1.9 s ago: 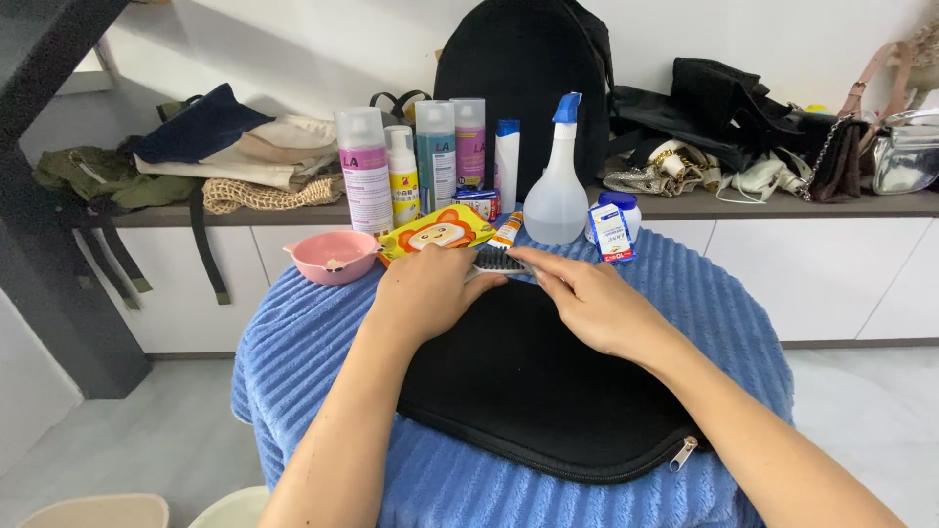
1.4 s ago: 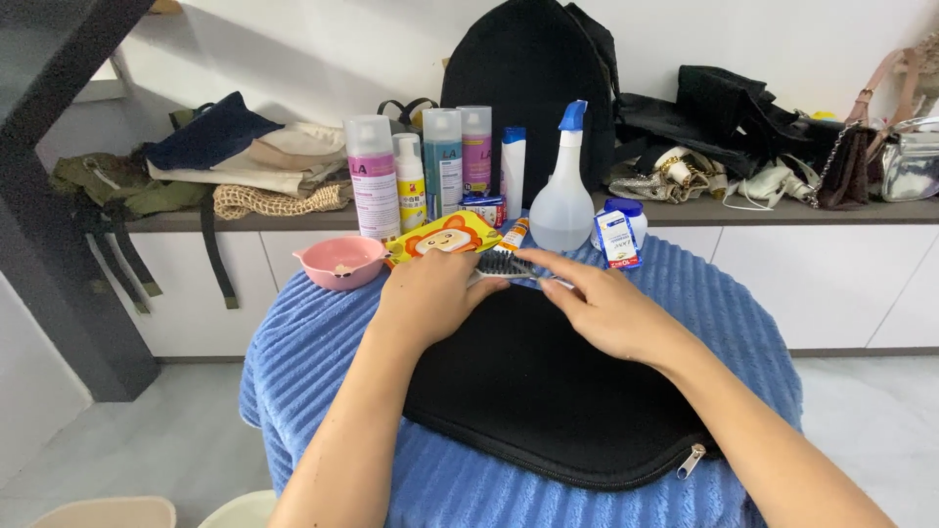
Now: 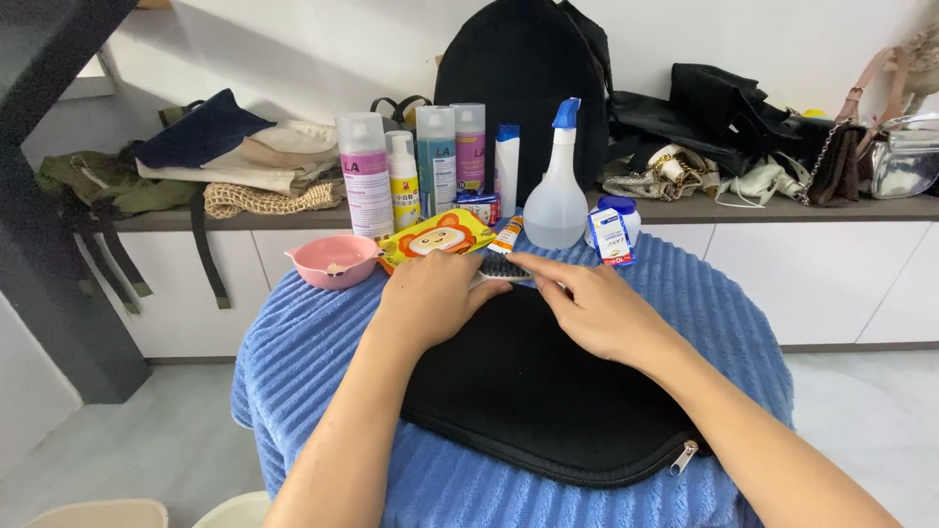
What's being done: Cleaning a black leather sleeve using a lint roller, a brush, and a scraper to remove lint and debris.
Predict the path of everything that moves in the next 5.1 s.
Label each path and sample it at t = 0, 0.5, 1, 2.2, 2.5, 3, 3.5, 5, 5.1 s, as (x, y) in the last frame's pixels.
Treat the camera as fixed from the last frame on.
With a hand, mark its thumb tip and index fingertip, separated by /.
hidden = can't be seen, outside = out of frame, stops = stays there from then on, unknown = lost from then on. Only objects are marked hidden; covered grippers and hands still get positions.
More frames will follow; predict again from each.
small white brush with black bristles: (500, 268) (502, 257) (497, 261) (508, 269) (502, 266) (501, 268) (504, 262) (500, 252) (501, 249)
left hand: (503, 284)/(476, 268) (503, 273)/(474, 258) (495, 278)/(469, 256) (504, 286)/(481, 263) (497, 283)/(473, 260) (496, 284)/(479, 253) (498, 283)/(481, 252) (494, 275)/(479, 241) (497, 271)/(478, 240)

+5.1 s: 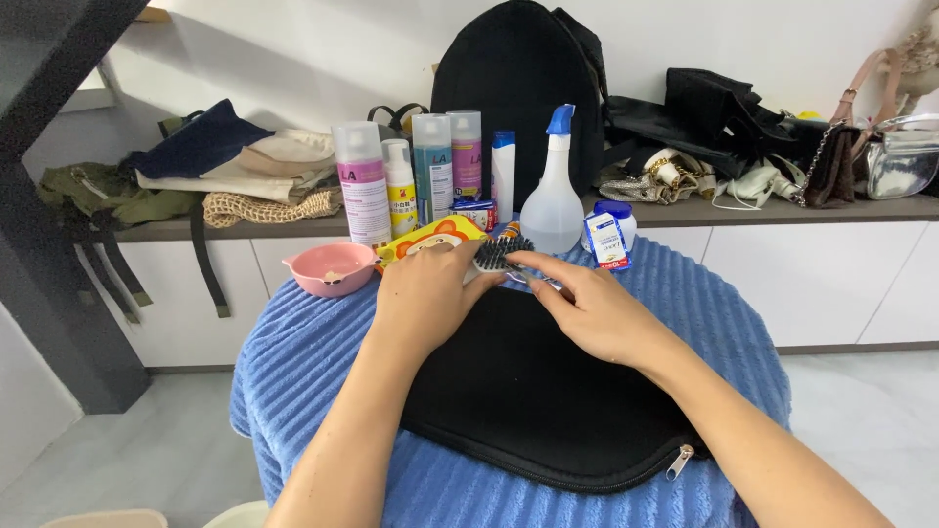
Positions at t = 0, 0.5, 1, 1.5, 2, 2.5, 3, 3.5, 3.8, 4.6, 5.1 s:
right hand: (542, 282)/(517, 256) (551, 275)/(523, 249) (538, 284)/(513, 251) (560, 271)/(529, 246) (557, 284)/(525, 257) (552, 289)/(524, 261) (552, 283)/(523, 259) (551, 281)/(522, 256) (545, 284)/(518, 250) (553, 271)/(526, 247) (544, 287)/(518, 254)

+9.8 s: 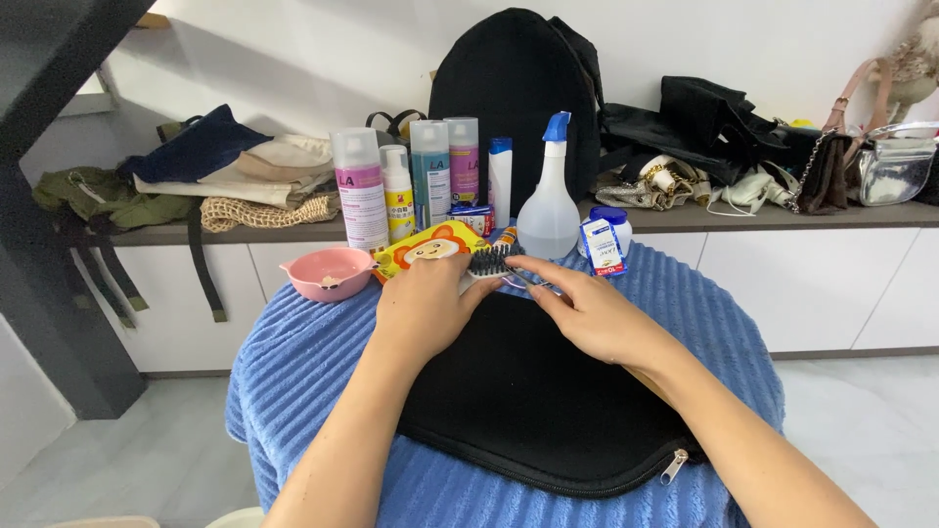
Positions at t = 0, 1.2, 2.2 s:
right hand: (541, 289)/(515, 260) (537, 289)/(514, 259) (547, 269)/(523, 246)

